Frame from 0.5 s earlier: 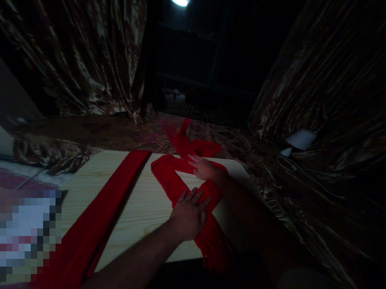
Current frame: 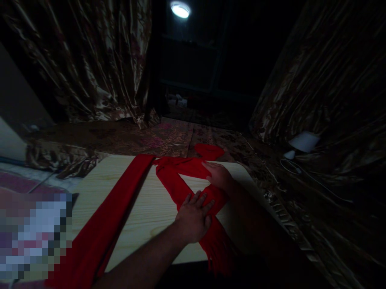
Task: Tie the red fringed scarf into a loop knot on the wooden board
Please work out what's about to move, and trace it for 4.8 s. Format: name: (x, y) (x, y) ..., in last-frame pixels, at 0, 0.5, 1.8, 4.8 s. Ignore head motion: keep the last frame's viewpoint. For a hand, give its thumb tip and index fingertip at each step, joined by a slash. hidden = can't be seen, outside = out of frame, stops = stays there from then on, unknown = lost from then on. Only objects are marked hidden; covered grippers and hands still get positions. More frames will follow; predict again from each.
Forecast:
red fringed scarf: (212, 196) (213, 197) (204, 201) (201, 202)
left hand: (211, 218)/(215, 202) (208, 217)/(212, 201) (197, 175)/(199, 171) (163, 165)/(161, 167)
right hand: (207, 176)/(201, 164) (226, 183)/(225, 168) (230, 179)/(226, 174) (235, 173)/(232, 172)

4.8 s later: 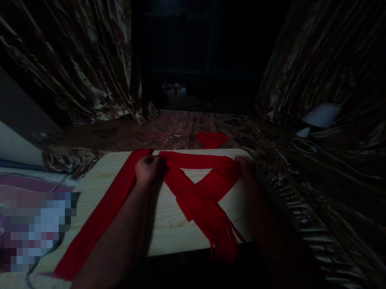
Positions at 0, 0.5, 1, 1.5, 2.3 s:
left hand: (160, 158)/(158, 160) (159, 159)/(158, 158) (164, 160)/(164, 156) (152, 157)/(153, 157) (165, 163)/(163, 159)

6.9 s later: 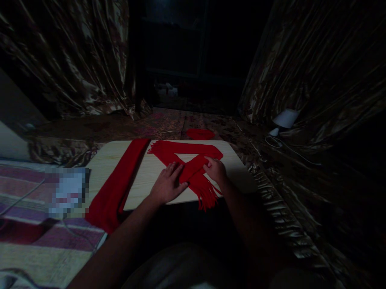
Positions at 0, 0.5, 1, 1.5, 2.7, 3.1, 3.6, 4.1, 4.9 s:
right hand: (206, 165)/(204, 156) (207, 164)/(207, 152) (211, 164)/(209, 156) (210, 160)/(207, 151) (213, 159)/(209, 151) (214, 159)/(210, 151) (214, 158)/(211, 151) (214, 158)/(212, 153) (202, 165)/(201, 153)

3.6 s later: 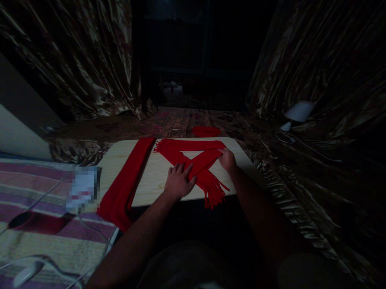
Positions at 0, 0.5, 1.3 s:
left hand: (196, 177)/(191, 163) (195, 177)/(192, 164) (198, 183)/(201, 173)
right hand: (220, 155)/(216, 149) (219, 155)/(217, 151) (207, 163)/(206, 151)

